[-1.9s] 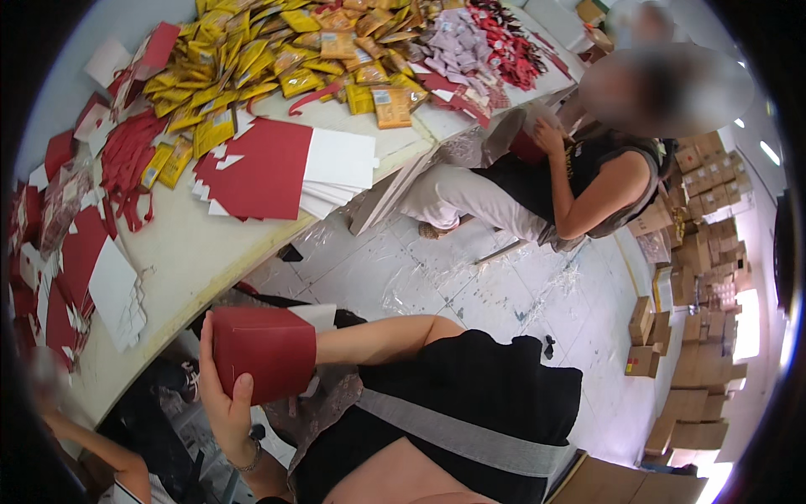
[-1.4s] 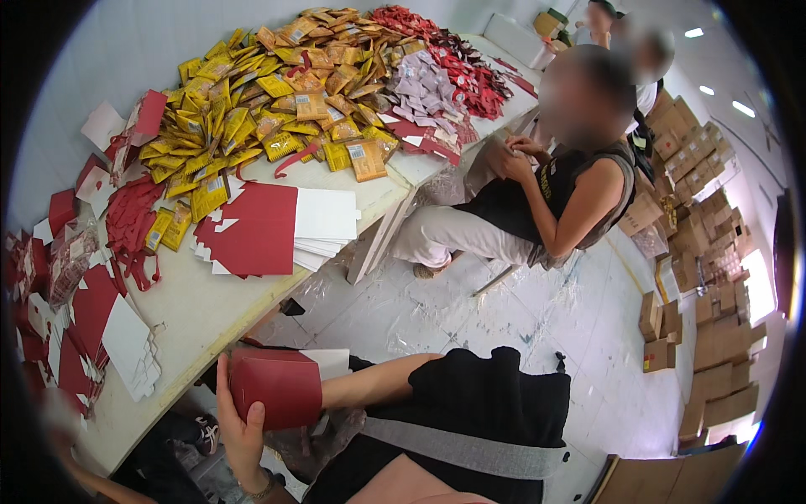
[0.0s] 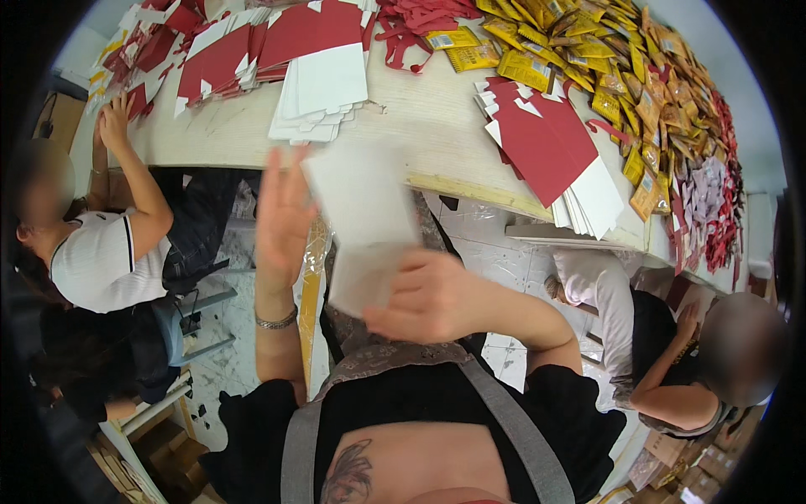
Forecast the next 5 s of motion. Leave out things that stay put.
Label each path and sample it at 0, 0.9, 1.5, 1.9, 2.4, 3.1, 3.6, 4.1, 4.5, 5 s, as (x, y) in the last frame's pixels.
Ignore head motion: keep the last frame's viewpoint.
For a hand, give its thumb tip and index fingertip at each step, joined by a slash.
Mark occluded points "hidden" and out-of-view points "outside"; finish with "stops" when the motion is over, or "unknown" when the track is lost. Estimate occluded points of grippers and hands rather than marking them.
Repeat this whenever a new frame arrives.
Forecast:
red floral paper gift box: (365, 233) (400, 337) (417, 344) (426, 342) (426, 335) (425, 328) (424, 322) (426, 310) (408, 268) (459, 237)
red ribbon handle: hidden (436, 177) (426, 331) (445, 310) (446, 278) (446, 273) (445, 274) hidden hidden hidden
left hand: (302, 227)/(304, 147) (373, 265)/(436, 257) (420, 258)/(430, 249) (428, 264)/(454, 274) (437, 278)/(441, 273) (440, 281)/(440, 274) (435, 276)/(438, 272) (408, 273)/(417, 249) (387, 327)/(380, 283) (441, 272)/(449, 233)
right hand: (382, 304)/(375, 298) (446, 158)/(447, 169) (438, 340)/(438, 335) (455, 320)/(459, 313) (444, 298)/(452, 285) (442, 290)/(451, 281) (441, 288)/(449, 281) (432, 286)/(427, 280) (415, 263)/(417, 258) (448, 254)/(443, 257)

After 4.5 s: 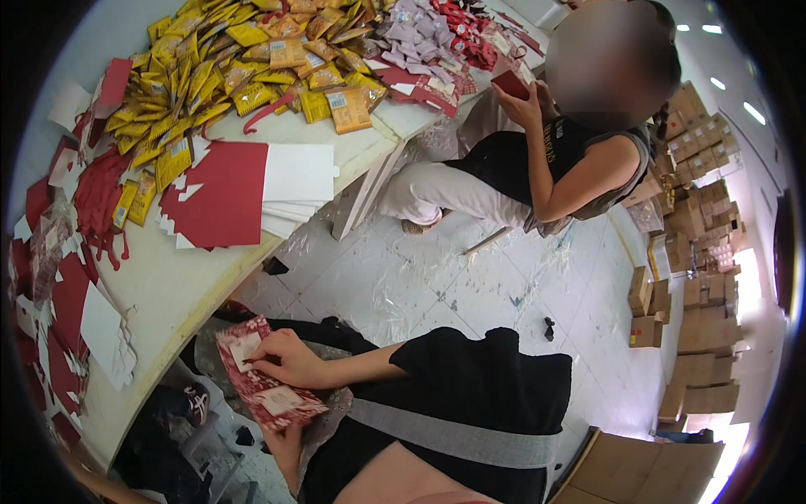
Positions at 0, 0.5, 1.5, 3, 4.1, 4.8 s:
red floral paper gift box: (264, 375) (246, 327) (279, 296) (289, 339) (311, 350) (327, 310)
left hand: (301, 423)/(271, 399) (272, 361)/(240, 338) (259, 338)/(247, 320) (285, 346)/(283, 340) (299, 359)/(296, 356) (320, 298)/(320, 284)
right hand: (259, 371)/(257, 366) (259, 347)/(261, 351) (268, 320)/(275, 326) (295, 343)/(299, 344) (324, 372)/(296, 346) (344, 295)/(328, 260)

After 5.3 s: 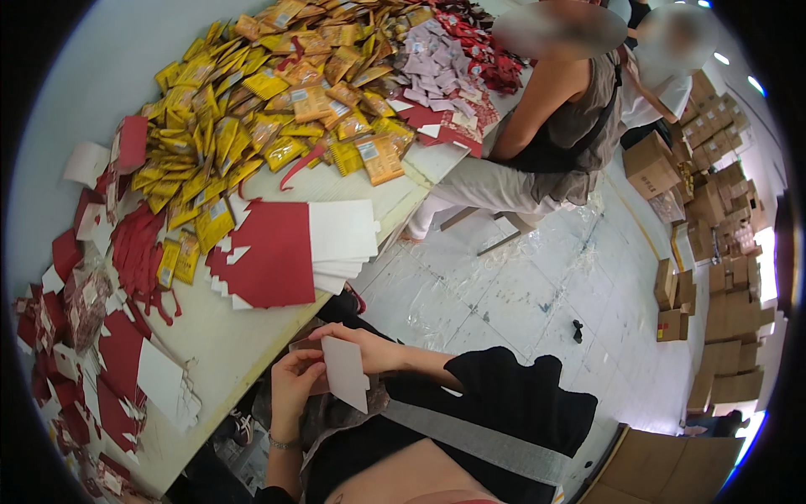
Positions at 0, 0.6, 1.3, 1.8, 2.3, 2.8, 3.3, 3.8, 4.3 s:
red floral paper gift box: (335, 368) (284, 383) (281, 392) (66, 313) (71, 240) stops
left hand: (323, 366)/(321, 355) (320, 411)/(274, 372) (273, 416)/(264, 388) (89, 376)/(59, 369) (228, 386)/(211, 372) (270, 400)/(251, 366) (266, 397)/(251, 374) (200, 456)/(186, 446) (181, 406)/(157, 393)
right hand: (334, 367)/(314, 336) (293, 387)/(270, 352) (293, 405)/(262, 363) (316, 401)/(290, 384) (323, 372)/(309, 361) (422, 389)/(418, 385) (366, 407)/(366, 406) (188, 324)/(191, 303) (305, 183)/(329, 163)

